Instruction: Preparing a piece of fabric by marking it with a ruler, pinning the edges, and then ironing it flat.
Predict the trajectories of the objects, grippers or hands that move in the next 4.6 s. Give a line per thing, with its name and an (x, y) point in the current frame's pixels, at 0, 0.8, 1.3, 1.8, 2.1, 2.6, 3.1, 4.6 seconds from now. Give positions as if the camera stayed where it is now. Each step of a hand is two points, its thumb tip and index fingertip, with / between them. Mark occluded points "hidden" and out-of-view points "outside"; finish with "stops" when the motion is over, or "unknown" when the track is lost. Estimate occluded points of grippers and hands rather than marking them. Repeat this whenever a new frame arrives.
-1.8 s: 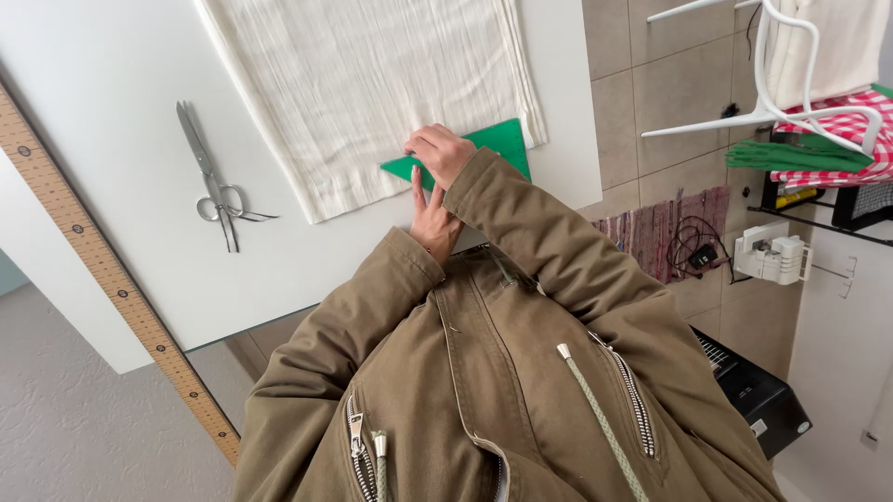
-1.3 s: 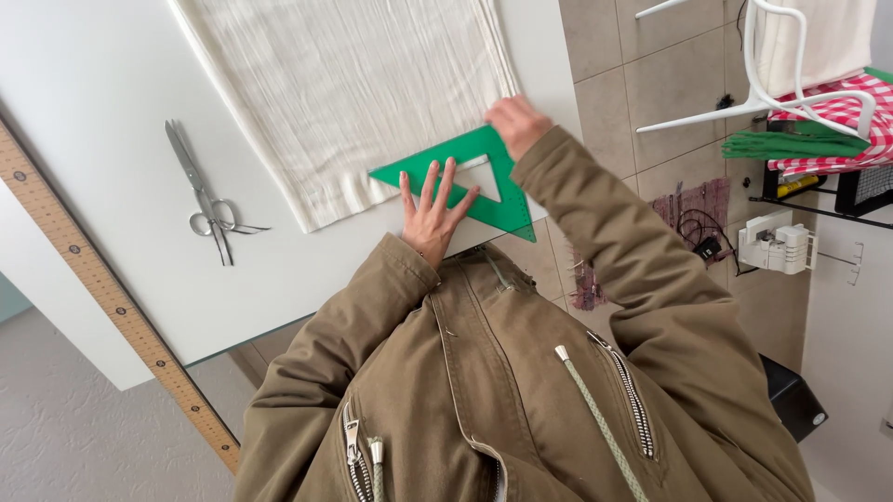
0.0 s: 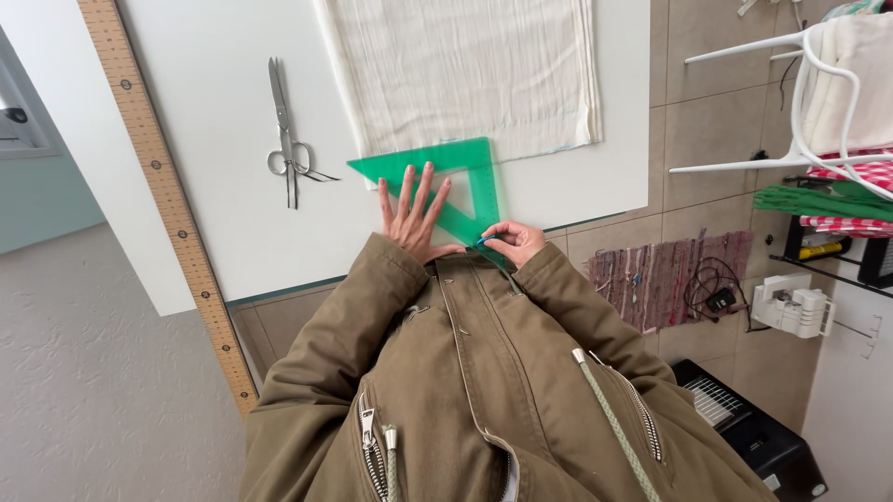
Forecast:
green triangular set square: (444, 179) (429, 173) (441, 184) (458, 167) outside outside outside outside
blue tailor's chalk: (484, 240) (391, 149) (526, 248) (527, 221) (537, 37) outside outside outside
white pin wheel with pink center: hidden hidden hidden outside outside outside outside (415, 20)
left hand: (463, 252)/(443, 178) (460, 244)/(441, 191) (457, 243)/(439, 185) (416, 202)/(399, 141) (238, 32)/outside outside outside (372, 94)/(332, 47)
right hand: (488, 242)/(485, 234) (405, 154)/(393, 146) (529, 251)/(525, 244) (534, 225)/(530, 215) (542, 40)/(540, 29) outside (369, 40)/(368, 11) (460, 137)/(459, 131)

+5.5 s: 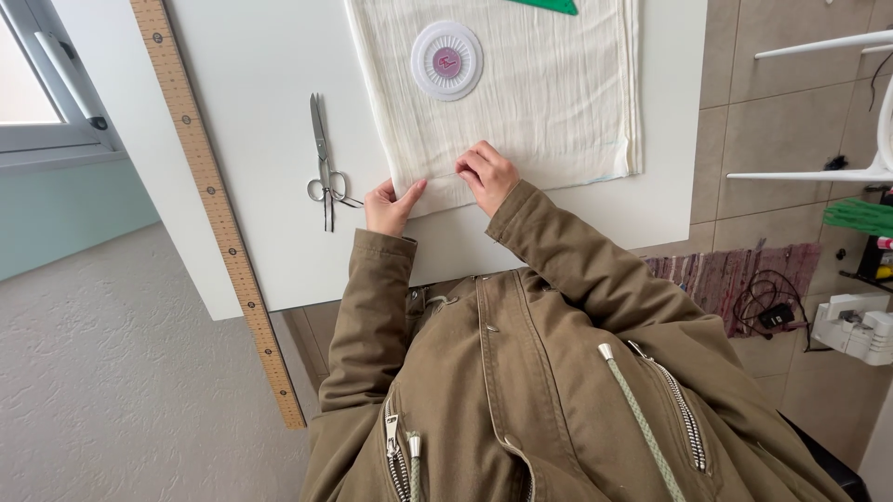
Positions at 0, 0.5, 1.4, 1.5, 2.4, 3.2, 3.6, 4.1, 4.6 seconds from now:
pin with pale green head: (452, 173) (437, 180) (431, 153) stops
left hand: (422, 183)/(420, 176) (417, 186)/(417, 179) (391, 197)/(395, 190) (374, 201)/(372, 194) (537, 323)/(557, 320) (527, 441)/(541, 445) (536, 444)/(550, 450) (545, 466)/(558, 474) (571, 483)/(592, 487)
right hand: (463, 170)/(462, 169) (445, 177)/(447, 175) (483, 160)/(473, 150) (516, 160)/(508, 148) (614, 363)/(616, 357) (672, 465)/(675, 462) (654, 482)/(664, 487) outside (560, 459)/(567, 460)

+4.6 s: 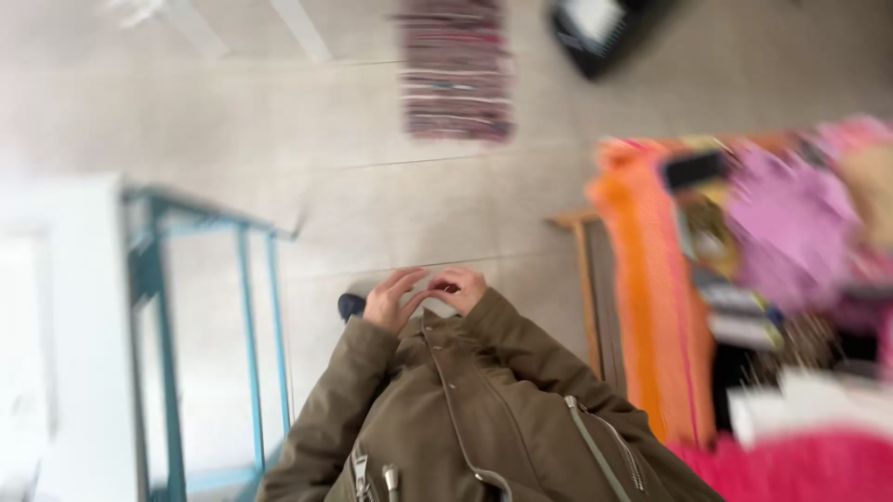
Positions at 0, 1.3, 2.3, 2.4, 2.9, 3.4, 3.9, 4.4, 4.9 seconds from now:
pin with red head: hidden (30, 375) (29, 386) (35, 385) (19, 390) stops
pin with gray head: hidden (16, 412) (16, 412) (16, 412) (16, 412) (33, 382) (52, 352) (18, 332) (23, 341)
left hand: (426, 292)/(425, 269) (42, 432)/(18, 426) (60, 401)/(13, 417) (58, 402)/(9, 418) (64, 405)/(16, 412) (50, 392)/outside (50, 360)/(40, 362) (80, 345)/(20, 355) (78, 344)/(15, 354)
right hand: (433, 291)/(434, 282) (26, 372)/(14, 376) (23, 378)/(7, 384) (25, 378)/(11, 382) (5, 389)/outside outside (23, 351)/(25, 349) outside (13, 333)/(3, 338)

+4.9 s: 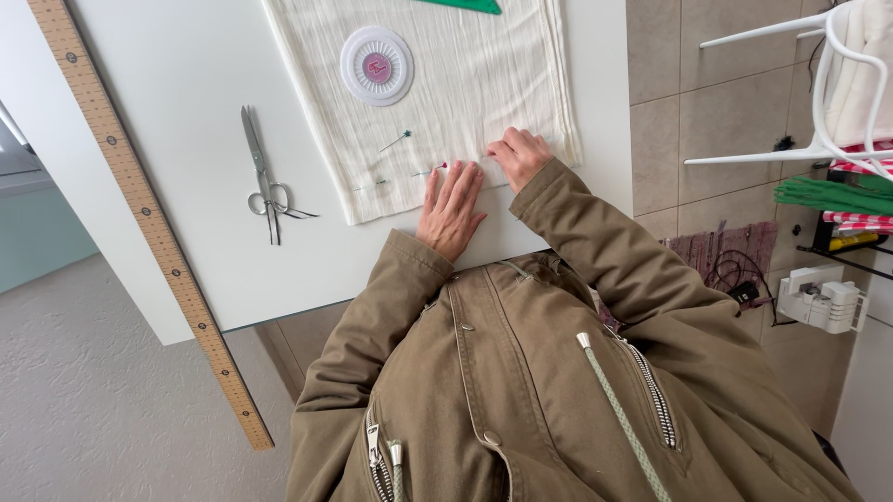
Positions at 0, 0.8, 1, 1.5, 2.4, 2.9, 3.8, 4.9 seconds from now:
pin with teal head: (398, 139) (398, 139) (398, 139) (447, 141) (535, 143) (529, 144) (522, 144) hidden
left hand: (484, 215)/(478, 171) (483, 214)/(468, 169) (452, 187)/(450, 172) (429, 173)/(429, 170) (514, 205)/(515, 155) (513, 202)/(513, 156) (515, 186)/(515, 156) (676, 86)/(628, 56)
right hand: (497, 157)/(493, 153) (494, 156)/(494, 156) (492, 158)/(493, 156) (503, 176)/(507, 153) (552, 139)/(547, 136) (537, 145)/(536, 143) (539, 147)/(534, 144) outside

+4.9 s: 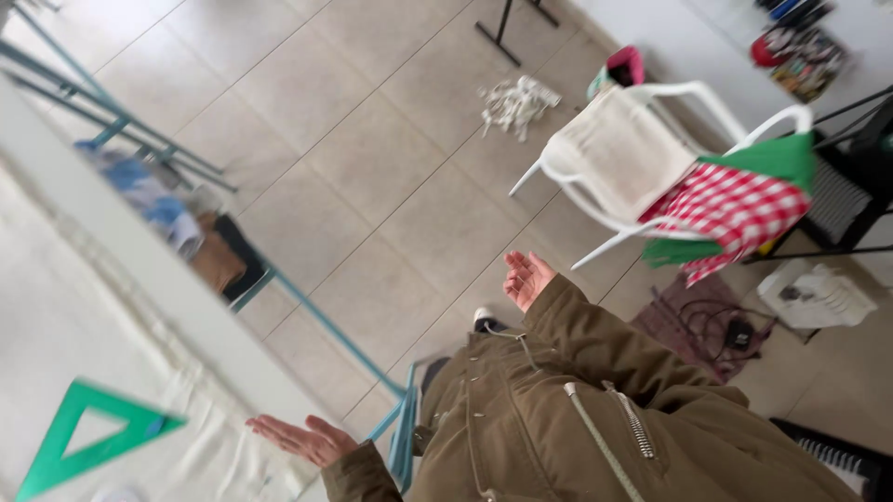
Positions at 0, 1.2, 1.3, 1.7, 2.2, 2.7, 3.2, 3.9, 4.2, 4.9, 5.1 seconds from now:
pin with yellow head: hidden hidden hidden hidden hidden outside outside (597, 213) (543, 356) (368, 415) (325, 429)
pin with dark head: hidden hidden hidden hidden hidden hidden hidden (530, 211) (464, 266) (315, 389) (315, 393)
left hand: (303, 415)/(257, 417) outside outside outside outside outside outside (596, 208)/(586, 213) (549, 351)/(543, 347) (336, 451)/(311, 448) (324, 435)/(316, 430)
right hand: (530, 251)/(516, 256) outside outside outside outside outside outside (523, 204)/(522, 209) (408, 302)/(404, 304) (313, 389)/(313, 383) (319, 388)/(314, 390)

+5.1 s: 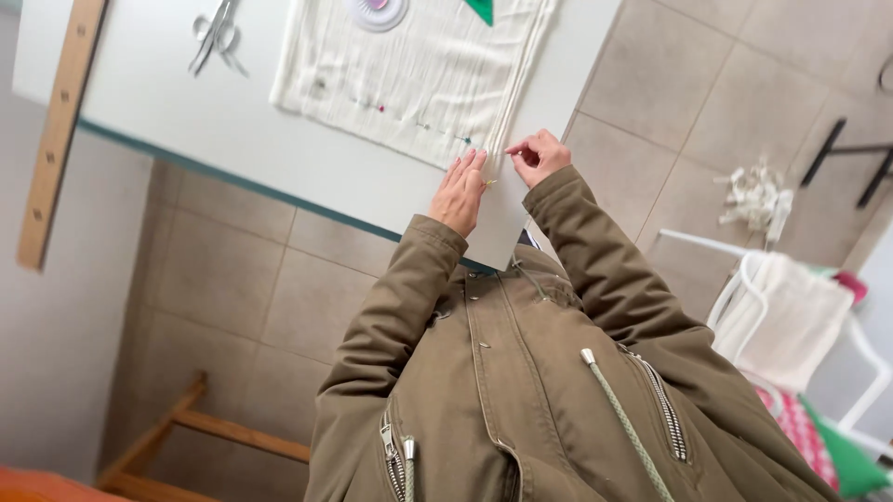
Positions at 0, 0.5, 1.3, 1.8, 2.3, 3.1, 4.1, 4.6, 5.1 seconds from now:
white pin wheel with pink center: (377, 7) (377, 7) (377, 7) (377, 7) (377, 7) (377, 7) (390, 11) (386, 43) (416, 129)
pin with yellow head: (487, 183) (492, 176) (491, 178) (491, 179) (491, 177) (484, 180) (381, 171) hidden hidden
left hand: (482, 185)/(481, 173) (482, 180)/(483, 174) (482, 181)/(486, 170) (480, 182)/(485, 173) (479, 180)/(481, 178) (481, 189)/(482, 186) (381, 176)/(383, 170) (344, 83)/(343, 76) (391, 119)/(396, 113)
right hand: (513, 154)/(510, 150) (519, 154)/(522, 151) (520, 163)/(520, 159) (505, 159)/(508, 156) (507, 156)/(508, 154) (493, 176)/(493, 166) (376, 40)/outside (375, 34)/(377, 16) outside

